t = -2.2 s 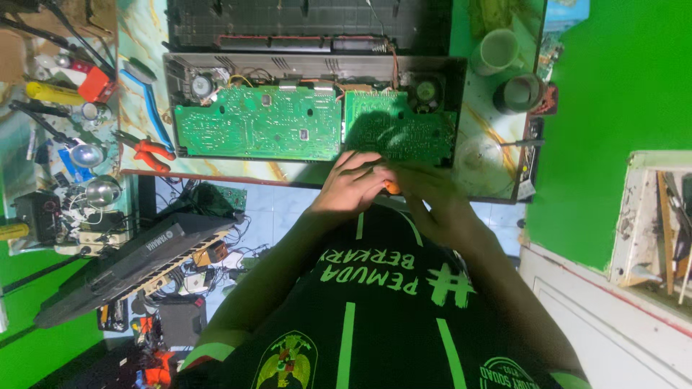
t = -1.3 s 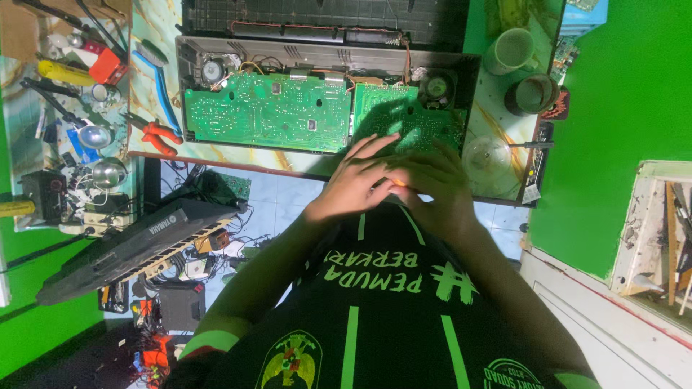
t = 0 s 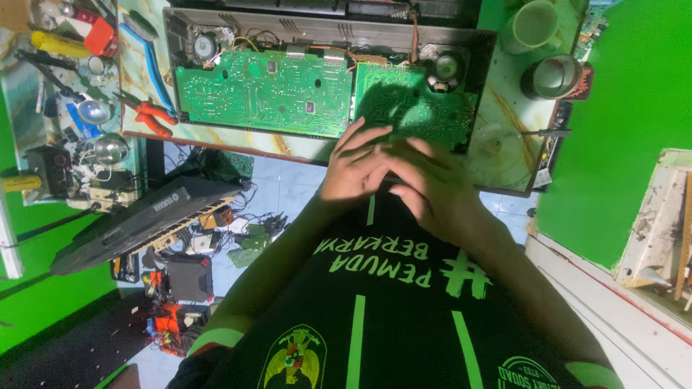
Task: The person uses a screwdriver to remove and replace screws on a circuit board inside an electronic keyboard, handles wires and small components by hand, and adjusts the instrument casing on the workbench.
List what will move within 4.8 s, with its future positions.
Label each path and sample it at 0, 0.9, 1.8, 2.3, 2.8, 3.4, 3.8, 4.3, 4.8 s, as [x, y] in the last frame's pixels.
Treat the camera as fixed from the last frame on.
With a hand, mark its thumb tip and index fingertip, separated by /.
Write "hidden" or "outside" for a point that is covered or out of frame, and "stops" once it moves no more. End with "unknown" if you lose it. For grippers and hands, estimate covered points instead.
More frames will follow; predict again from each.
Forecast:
long screwdriver with orange and black handle: hidden [397, 160] [395, 142] [406, 129] [404, 132] [398, 135] [393, 152] [393, 163] [388, 161]
left hand: [391, 163]/[393, 150] [396, 161]/[397, 146] [394, 147]/[397, 138] [404, 143]/[411, 123] [401, 142]/[410, 125] [400, 142]/[402, 130] [394, 151]/[402, 144] [391, 159]/[402, 149] [386, 167]/[393, 151]
right hand: [392, 179]/[389, 156] [394, 158]/[392, 146] [392, 148]/[395, 133] [398, 141]/[407, 130] [394, 147]/[400, 130] [385, 142]/[395, 133] [394, 155]/[394, 143] [394, 168]/[388, 151] [385, 170]/[383, 152]

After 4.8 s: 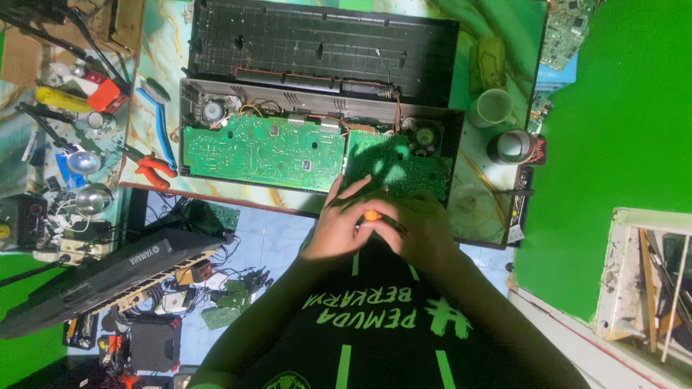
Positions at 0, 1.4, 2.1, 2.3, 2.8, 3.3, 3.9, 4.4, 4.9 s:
long screwdriver with orange and black handle: [371, 215] [389, 214] [419, 183] [413, 182] [499, 197] [506, 234] [482, 265] [476, 263] [476, 259]
left hand: [369, 221]/[375, 207] [378, 222]/[388, 208] [392, 170]/[391, 144] [393, 172]/[388, 144] [372, 168]/[377, 155] [427, 221]/[441, 204] [402, 194]/[400, 183] [371, 176]/[370, 157] [381, 180]/[375, 166]
right hand: [368, 222]/[366, 206] [379, 221]/[383, 195] [421, 187]/[424, 164] [413, 186]/[416, 166] [479, 187]/[472, 182] [498, 214]/[477, 211] [444, 219]/[439, 213] [437, 220]/[432, 214] [434, 219]/[433, 213]

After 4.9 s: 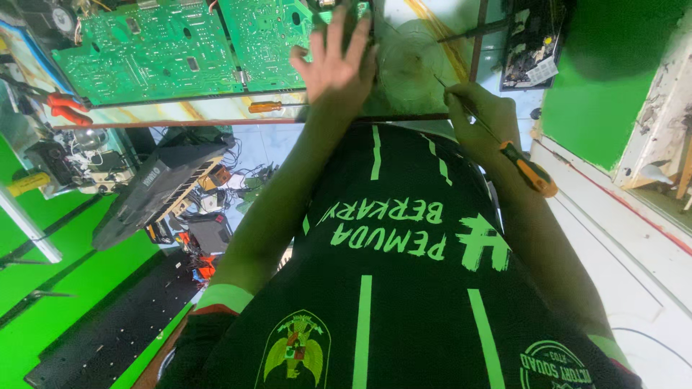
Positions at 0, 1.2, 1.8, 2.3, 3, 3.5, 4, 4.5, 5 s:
long screwdriver with orange and black handle: [505, 147] [502, 147] [521, 153] [530, 160] [550, 159] [552, 157] [549, 136] [560, 135] [578, 157]
small metal screw: hidden hidden hidden hidden [428, 61] [436, 57] [424, 49] [432, 47] [467, 65]
left hand: [374, 50]/[362, 30] [412, 74]/[418, 61] [422, 71]/[423, 63] [425, 75]/[430, 72] [411, 55]/[425, 44] [416, 59]/[431, 50] [404, 51]/[415, 41] [414, 52]/[423, 37] [452, 66]/[461, 49]
right hand: [449, 100]/[447, 91] [449, 101]/[445, 93] [458, 98]/[459, 89] [468, 101]/[466, 93] [466, 99]/[469, 89] [463, 93]/[465, 85] [454, 77]/[455, 70] [464, 76]/[466, 68] [497, 94]/[501, 86]

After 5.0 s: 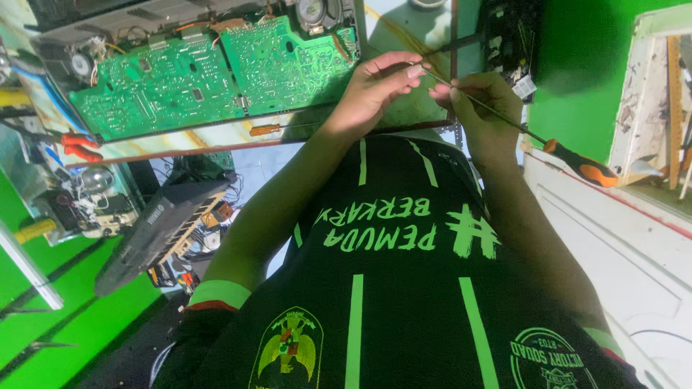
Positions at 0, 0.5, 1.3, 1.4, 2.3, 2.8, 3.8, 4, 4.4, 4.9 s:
long screwdriver with orange and black handle: [538, 139] [564, 146] [515, 108] [513, 107] [504, 113] [502, 112] [490, 97] [496, 75] [423, 130] [434, 93]
small metal screw: [426, 70] [442, 66] [395, 45] [396, 43] [426, 44] [429, 49] hidden hidden hidden hidden
left hand: [411, 72]/[419, 57] [406, 51]/[427, 53] [358, 37]/[343, 33] [374, 40]/[350, 34] [408, 45]/[403, 28] [409, 47]/[407, 36] [415, 47]/[412, 34] [414, 49]/[413, 32] [429, 104]/[437, 65] [425, 86]/[435, 59]
right hand: [454, 91]/[458, 84] [478, 93]/[482, 89] [433, 69]/[434, 63] [432, 66]/[434, 60] [444, 64]/[447, 59] [443, 64]/[446, 57] [436, 51]/[437, 48] [436, 51]/[439, 47] [424, 97]/[423, 81] [409, 90]/[405, 61]

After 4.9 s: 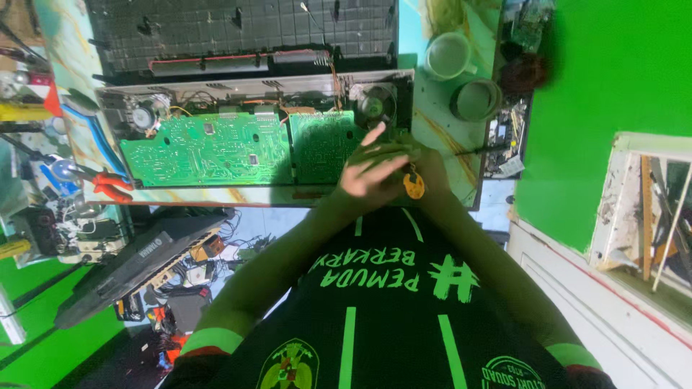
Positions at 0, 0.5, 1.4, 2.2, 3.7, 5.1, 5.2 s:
long screwdriver with orange and black handle: [412, 178] [418, 173] [411, 141] [409, 164] [433, 146] [418, 144] [414, 146]
left hand: [405, 174]/[412, 157] [409, 169]/[414, 153] [409, 154]/[415, 140] [405, 154]/[413, 145] [427, 150]/[439, 134] [407, 149]/[413, 144] [406, 148]/[415, 143]
right hand: [393, 170]/[391, 148] [441, 145]/[426, 123] [414, 149]/[410, 133] [411, 175]/[409, 150] [436, 152]/[429, 132] [417, 152]/[417, 142] [416, 154]/[415, 142]

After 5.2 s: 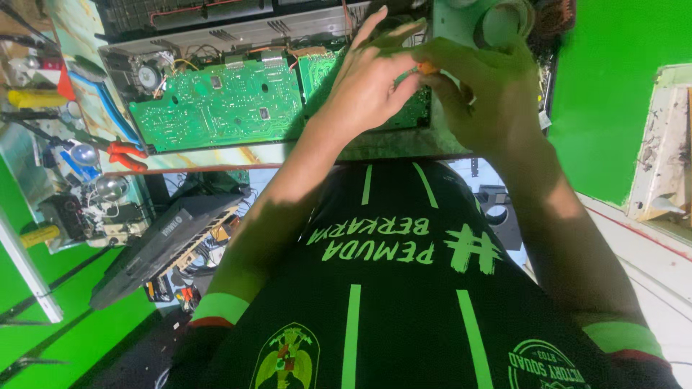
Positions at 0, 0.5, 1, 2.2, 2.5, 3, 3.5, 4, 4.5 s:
long screwdriver with orange and black handle: [426, 68] [410, 58] [395, 96] [408, 126] [409, 130] [411, 133] [411, 127] [413, 122] [410, 111]
left hand: [417, 75]/[429, 68] [419, 75]/[420, 57] [410, 102]/[406, 92] [407, 115]/[402, 114] [407, 118]/[401, 118] [408, 121]/[405, 118] [404, 119]/[402, 120] [407, 110]/[410, 107] [405, 109]/[410, 110]
right hand: [427, 74]/[426, 56] [489, 74]/[482, 78] [460, 94]/[461, 90] [424, 119]/[421, 96] [420, 124]/[428, 103] [427, 107]/[429, 95] [432, 116]/[430, 96] [417, 106]/[420, 94] [421, 111]/[422, 99]

